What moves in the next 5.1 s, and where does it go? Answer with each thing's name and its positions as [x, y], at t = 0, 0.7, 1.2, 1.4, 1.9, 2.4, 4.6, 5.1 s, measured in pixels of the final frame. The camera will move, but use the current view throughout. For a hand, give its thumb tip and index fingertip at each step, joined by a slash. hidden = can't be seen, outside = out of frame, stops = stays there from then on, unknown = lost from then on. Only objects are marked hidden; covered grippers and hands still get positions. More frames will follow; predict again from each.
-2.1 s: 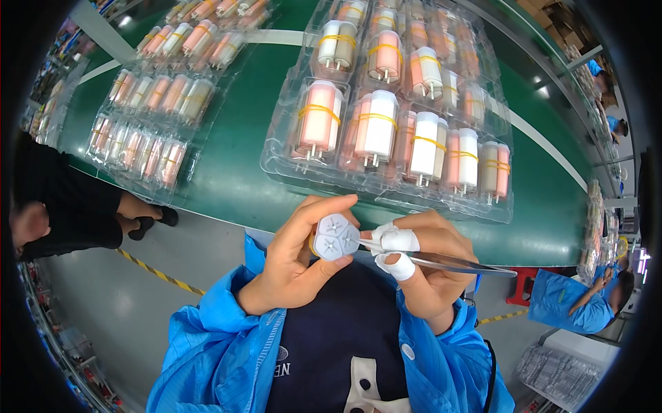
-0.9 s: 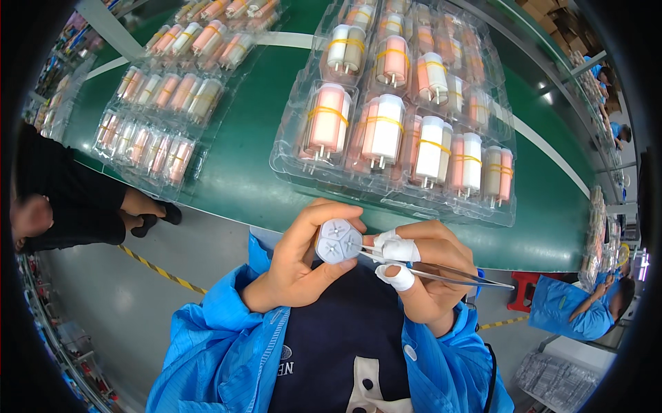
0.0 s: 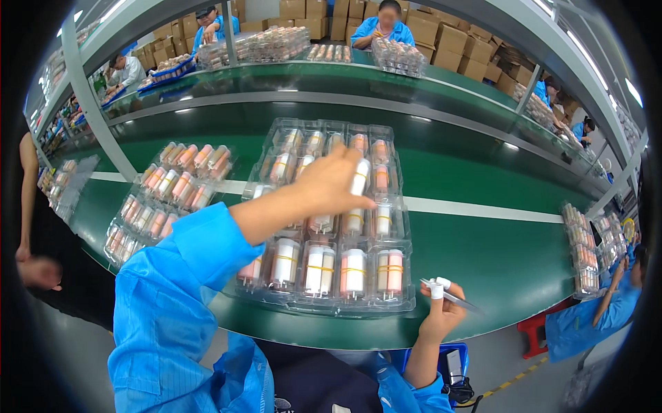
metal tweezers: [451, 296] [458, 293] [457, 291] [464, 291] [460, 286] [479, 300] [311, 350] [313, 349]
rubber-banded bundle of three tubes: [359, 178] [366, 217] [352, 214] stops
rubber-banded bundle of three tubes: [183, 188] [183, 188] [184, 183] [187, 181] [182, 188] [234, 317] [269, 345] [269, 344]
left hand: [368, 205]/[356, 156] [367, 237]/[375, 198] [199, 190]/[187, 176] [198, 183]/[187, 172] [188, 179]/[196, 162] [231, 332]/[238, 291] [270, 362]/[277, 323] [268, 358]/[280, 321]
right hand: [439, 287]/[442, 281] [440, 281]/[442, 276] [438, 281]/[442, 275] [444, 280]/[446, 274] [436, 286]/[436, 282] [465, 288]/[466, 281] [285, 355]/[287, 343] [286, 352]/[289, 338]

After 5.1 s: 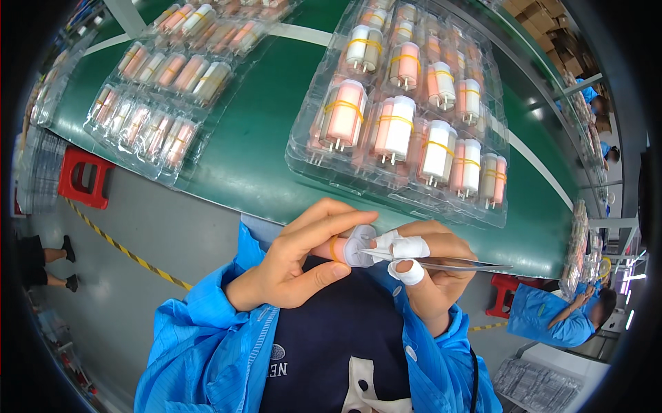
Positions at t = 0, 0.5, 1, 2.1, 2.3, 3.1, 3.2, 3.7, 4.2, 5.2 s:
metal tweezers: [437, 263] [441, 249] [449, 254] [430, 295] [430, 298] [418, 285] [418, 283] [416, 281] [420, 281] [429, 291]
rubber-banded bundle of three tubes: [344, 248] [347, 237] [360, 248] [344, 266] [338, 268] [336, 261] [336, 260] [337, 258] [340, 264] [342, 264]
left hand: [352, 273]/[368, 214] [354, 259]/[375, 205] [364, 267]/[384, 216] [347, 282]/[365, 243] [342, 289]/[358, 242] [343, 282]/[359, 235] [343, 281]/[359, 234] [344, 279]/[359, 233] [349, 282]/[360, 241] [339, 285]/[362, 239]
right hand: [389, 265]/[397, 244] [400, 244]/[403, 232] [409, 248]/[411, 237] [391, 287]/[396, 275] [383, 293]/[394, 276] [372, 280]/[380, 263] [373, 279]/[381, 262] [371, 274]/[378, 260] [372, 277]/[370, 267] [383, 291]/[393, 272]

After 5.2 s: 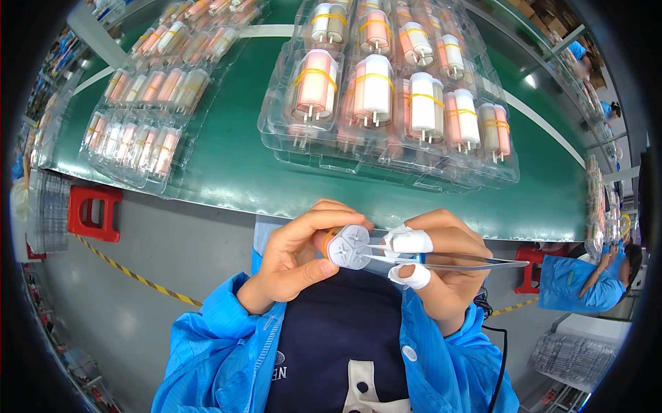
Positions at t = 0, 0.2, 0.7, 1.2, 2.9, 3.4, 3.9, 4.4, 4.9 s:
metal tweezers: [445, 261] [443, 256] [442, 255] [440, 255] [454, 246] [441, 249] [440, 249] [436, 233] [440, 244]
left hand: [340, 270]/[360, 216] [345, 276]/[365, 222] [344, 275]/[364, 221] [344, 277]/[364, 224] [357, 269]/[362, 213] [363, 273]/[366, 222] [363, 272]/[364, 223] [361, 272]/[363, 226] [363, 279]/[358, 221]
right hand: [391, 269]/[398, 244] [391, 262]/[397, 238] [388, 258]/[392, 236] [390, 254]/[392, 237] [407, 254]/[414, 229] [392, 253]/[396, 229] [392, 251]/[397, 231] [388, 245]/[384, 236] [389, 251]/[392, 232]

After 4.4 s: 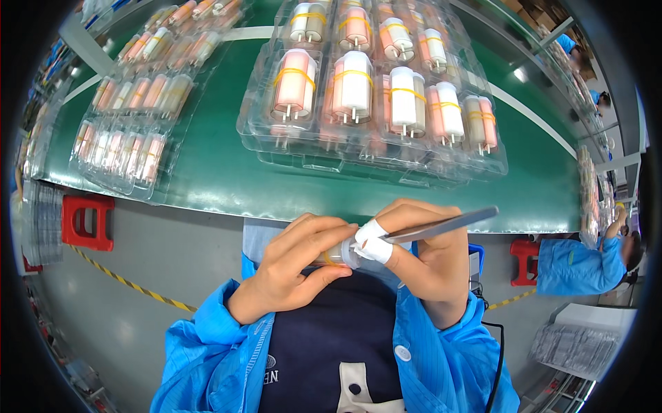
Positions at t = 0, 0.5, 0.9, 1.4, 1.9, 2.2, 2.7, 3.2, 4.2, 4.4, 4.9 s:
rubber-banded bundle of three tubes: [335, 253] [329, 249] [328, 246] [327, 250] [326, 247] [324, 249] [328, 252] [327, 239] [327, 233] [324, 243] [327, 234]
left hand: [349, 272]/[349, 225] [351, 279]/[344, 220] [347, 272]/[341, 221] [342, 279]/[340, 223] [340, 274]/[339, 221] [340, 278]/[340, 223] [344, 274]/[344, 231] [342, 270]/[336, 200] [330, 256]/[332, 202] [338, 269]/[335, 215] [334, 257]/[333, 212]
right hand: [375, 244]/[370, 235] [376, 250]/[378, 231] [369, 245]/[367, 230] [382, 245]/[386, 225] [376, 243]/[377, 222] [376, 247]/[380, 228] [372, 242]/[365, 231] [395, 242]/[395, 217] [388, 239]/[387, 216] [376, 238]/[375, 217] [379, 237]/[384, 217]

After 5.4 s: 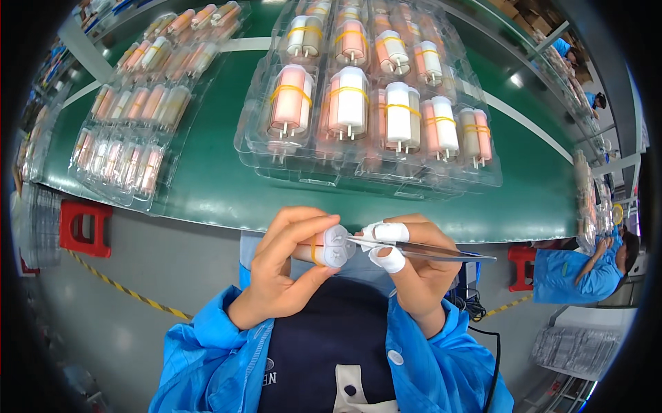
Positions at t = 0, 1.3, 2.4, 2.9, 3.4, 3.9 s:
metal tweezers: [422, 251] [411, 261] [421, 243] stops
right hand: [373, 254]/[379, 232] [359, 265]/[363, 245] [371, 255]/[369, 239] [371, 250]/[374, 228] [367, 247]/[368, 226] [369, 246]/[368, 231]

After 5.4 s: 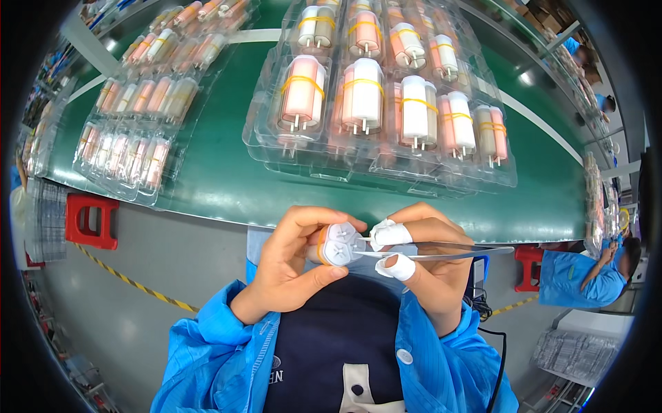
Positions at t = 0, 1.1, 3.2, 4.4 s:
metal tweezers: [434, 251] [450, 257] [514, 210] [521, 208]
rubber-banded bundle of three tubes: [335, 246] [324, 253] [480, 72] [480, 72]
left hand: [345, 272]/[344, 216] [294, 235]/[354, 212] unknown
right hand: [381, 266]/[386, 237] [402, 275]/[410, 241] [506, 198]/[502, 192] [514, 198]/[512, 187]

